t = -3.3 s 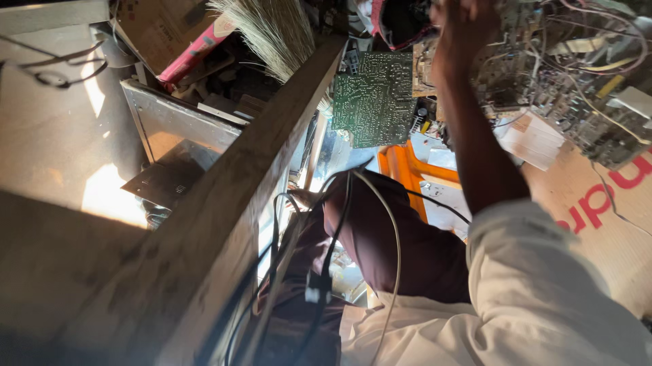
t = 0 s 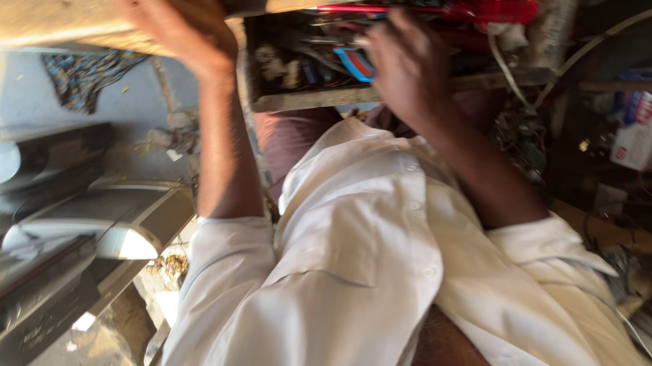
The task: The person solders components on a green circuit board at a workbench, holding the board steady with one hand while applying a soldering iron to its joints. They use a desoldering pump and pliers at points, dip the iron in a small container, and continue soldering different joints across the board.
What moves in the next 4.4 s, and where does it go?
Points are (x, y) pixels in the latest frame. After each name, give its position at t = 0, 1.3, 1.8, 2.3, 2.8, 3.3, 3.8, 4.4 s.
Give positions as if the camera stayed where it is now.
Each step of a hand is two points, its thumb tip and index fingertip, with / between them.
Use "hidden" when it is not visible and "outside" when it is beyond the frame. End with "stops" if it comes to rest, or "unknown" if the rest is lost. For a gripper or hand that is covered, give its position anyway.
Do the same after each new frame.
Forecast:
wooden tool drawer: (397, 56) (394, 83) (401, 63) stops
blue toothbrush: hidden hidden (412, 96) (416, 114) (452, 108) (606, 15) outside outside
right hand: (373, 43)/(378, 44) (408, 136)/(420, 115) (442, 102)/(440, 95) (413, 130)/(432, 113) (461, 110)/(472, 98) (565, 25)/(584, 9) outside outside

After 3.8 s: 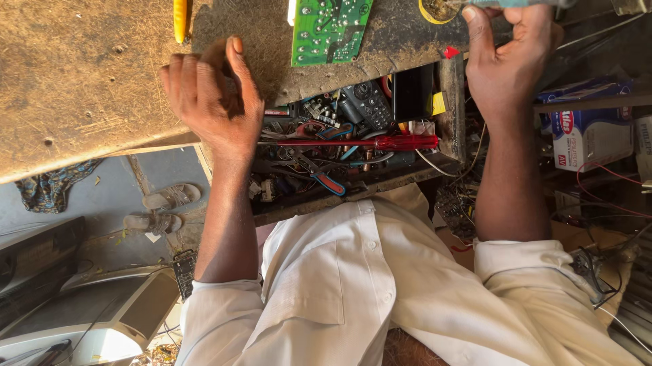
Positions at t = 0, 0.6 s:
blue toothbrush: (514, 3) (496, 12)
left hand: (233, 44)/(230, 50) (243, 48)/(237, 69)
right hand: (472, 14)/(502, 2) (469, 33)/(479, 24)

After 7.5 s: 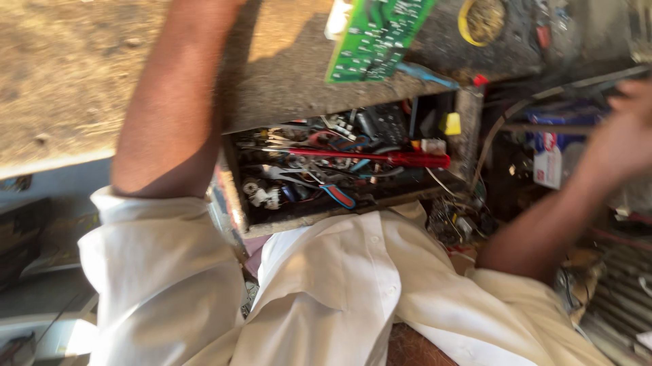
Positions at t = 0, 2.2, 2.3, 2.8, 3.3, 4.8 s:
soldering iron: hidden (496, 71) (497, 73) (496, 83) (492, 82) (485, 82)
right hand: (635, 81)/(630, 83) (513, 86)/(527, 79) (513, 89)/(528, 80) (513, 101)/(528, 92) (504, 101)/(513, 96) (495, 100)/(508, 91)

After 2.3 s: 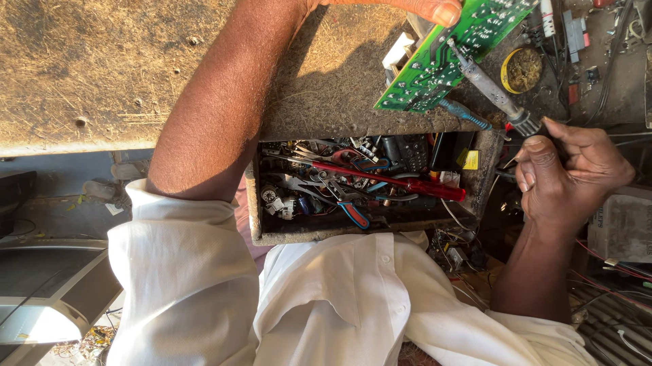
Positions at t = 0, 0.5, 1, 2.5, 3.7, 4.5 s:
soldering iron: (520, 118) (518, 127) (512, 126) (504, 124) (516, 125) (520, 122)
left hand: (428, 18)/(428, 12) (432, 19)/(433, 14) (431, 25)/(432, 20) (436, 16)/(429, 23) (443, 16)/(445, 5) (441, 28)/(443, 17)
right hand: (533, 135)/(548, 129) (533, 147)/(548, 141) (522, 145)/(530, 142) (513, 143)/(525, 136) (525, 142)/(539, 134) (529, 141)/(544, 132)

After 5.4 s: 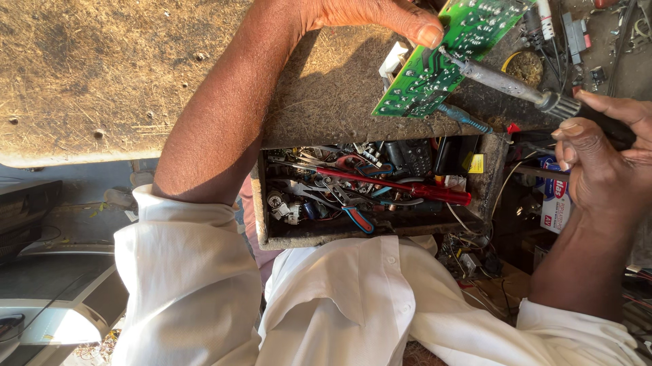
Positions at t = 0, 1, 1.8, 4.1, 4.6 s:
soldering iron: (552, 103) (580, 83) (597, 52) (557, 79) (524, 122)
right hand: (570, 120)/(585, 110) (608, 106)/(614, 91) (591, 115)/(581, 87) (546, 110)/(541, 91) (545, 142)/(553, 124)

